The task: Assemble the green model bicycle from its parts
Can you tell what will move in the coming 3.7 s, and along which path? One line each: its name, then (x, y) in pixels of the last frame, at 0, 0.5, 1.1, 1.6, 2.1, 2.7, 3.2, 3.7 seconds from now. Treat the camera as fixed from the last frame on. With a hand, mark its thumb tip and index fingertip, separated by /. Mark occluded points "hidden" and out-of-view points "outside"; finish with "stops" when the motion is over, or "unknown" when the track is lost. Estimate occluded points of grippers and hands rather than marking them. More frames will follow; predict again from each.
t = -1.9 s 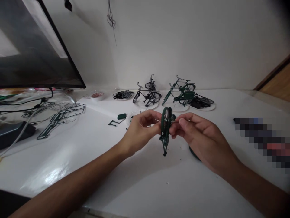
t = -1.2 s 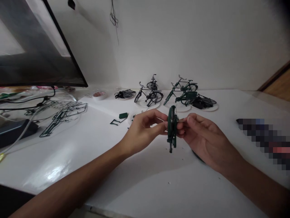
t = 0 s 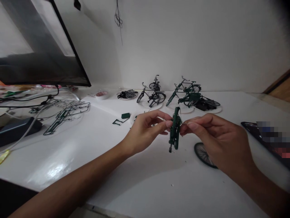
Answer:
green model bicycle frame with rear wheel: (175, 128) (176, 128) (177, 128) (179, 128) (172, 122) (167, 128) (181, 131) (187, 119)
left hand: (175, 121)/(173, 122) (176, 125)/(174, 124) (177, 126)/(175, 125) (178, 129)/(179, 127) (170, 124)/(174, 122) (171, 127)/(172, 119) (179, 138)/(185, 127) (187, 134)/(175, 113)
right hand: (188, 121)/(188, 127) (186, 122)/(188, 128) (187, 123)/(189, 128) (180, 130)/(189, 130) (178, 128)/(173, 121) (171, 134)/(169, 129) (185, 131)/(184, 127) (196, 126)/(192, 122)

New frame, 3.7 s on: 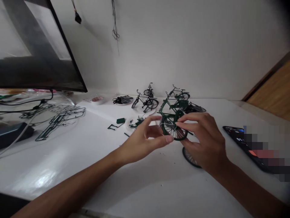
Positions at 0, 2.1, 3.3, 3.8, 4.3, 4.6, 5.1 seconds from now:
green model bicycle frame with rear wheel: (173, 124) (172, 117) (174, 117) (172, 119) (175, 117) (175, 119) (165, 124)
right hand: (181, 130)/(177, 127) (173, 122)/(174, 121) (174, 122)/(176, 121) (173, 123)/(175, 122) (176, 121)/(176, 120) (174, 121)/(176, 120) (169, 126)/(168, 127)

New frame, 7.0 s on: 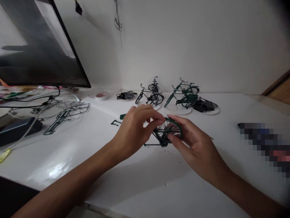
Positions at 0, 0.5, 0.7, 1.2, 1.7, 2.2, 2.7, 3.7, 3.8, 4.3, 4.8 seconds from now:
green model bicycle frame with rear wheel: (166, 132) (166, 133) (166, 133) (165, 133) (166, 133) (165, 134) (165, 134) (162, 137) (163, 137) (160, 145) (165, 161)
left hand: (161, 121)/(164, 122) (160, 121)/(164, 123) (160, 121)/(164, 124) (160, 120)/(164, 123) (159, 121)/(164, 123) (160, 121)/(163, 124) (161, 123)/(160, 123) (172, 131)/(164, 120) (172, 132)/(164, 120) (166, 128)/(168, 122) (158, 143)/(157, 147)
right hand: (169, 134)/(167, 116) (170, 133)/(167, 115) (170, 134)/(167, 116) (170, 135)/(167, 116) (170, 134)/(167, 117) (169, 135)/(166, 117) (168, 136)/(166, 117) (169, 142)/(164, 121) (168, 143)/(164, 121) (166, 139)/(160, 121) (164, 140)/(157, 131)

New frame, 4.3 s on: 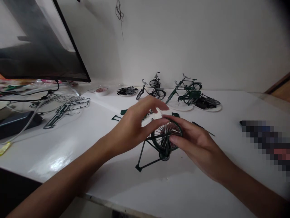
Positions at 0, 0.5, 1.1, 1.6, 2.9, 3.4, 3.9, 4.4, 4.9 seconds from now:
green model bicycle frame with rear wheel: (162, 140) (166, 156) (174, 161) (174, 163) (161, 149) (158, 143) (157, 147) (159, 140) (157, 140)
left hand: (169, 123)/(171, 116) (160, 138)/(159, 142) (160, 145)/(154, 151) (164, 144)/(162, 146) (163, 131)/(165, 130) (166, 127)/(161, 133) (165, 126)/(159, 128) (130, 109)/(131, 111) (123, 106)/(126, 107)
right hand: (169, 134)/(163, 116) (166, 136)/(159, 127) (167, 140)/(158, 133) (169, 138)/(160, 132) (166, 136)/(159, 124) (166, 135)/(160, 124) (163, 137)/(157, 127) (169, 139)/(165, 132) (166, 143)/(167, 144)

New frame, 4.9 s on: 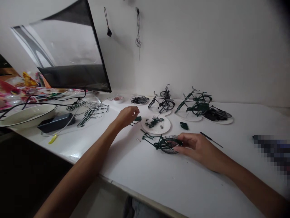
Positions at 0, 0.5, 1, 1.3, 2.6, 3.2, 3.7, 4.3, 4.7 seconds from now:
left hand: (138, 114)/(140, 114) (146, 120)/(148, 121) (146, 120)/(149, 120) (146, 122)/(149, 120) (147, 120)/(154, 119) (149, 123)/(158, 119) (148, 121)/(154, 120) (154, 113)/(156, 113) (155, 113)/(159, 112)
right hand: (174, 147)/(174, 148) (171, 148)/(172, 147) (171, 150)/(168, 148) (171, 150)/(170, 150) (172, 150)/(169, 147) (172, 150)/(170, 148) (172, 151)/(169, 148) (172, 151)/(166, 145) (172, 151)/(166, 144)

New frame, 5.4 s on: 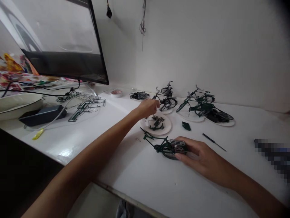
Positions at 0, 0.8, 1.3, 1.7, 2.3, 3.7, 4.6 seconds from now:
green model bicycle frame with rear wheel: (168, 147) (179, 130) (187, 134) (186, 135) (187, 136) (181, 140) (174, 134)
left hand: (154, 109)/(159, 109) (166, 108)/(166, 109) (186, 131)/(186, 129) (186, 134)/(185, 130) (185, 135)/(184, 131) (178, 135)/(181, 133) (171, 116)/(175, 113)
right hand: (176, 154)/(170, 147) (183, 135)/(182, 133) (182, 136)/(183, 134) (181, 137)/(182, 137) (182, 137)/(183, 138) (179, 139)/(173, 137) (181, 136)/(179, 124)

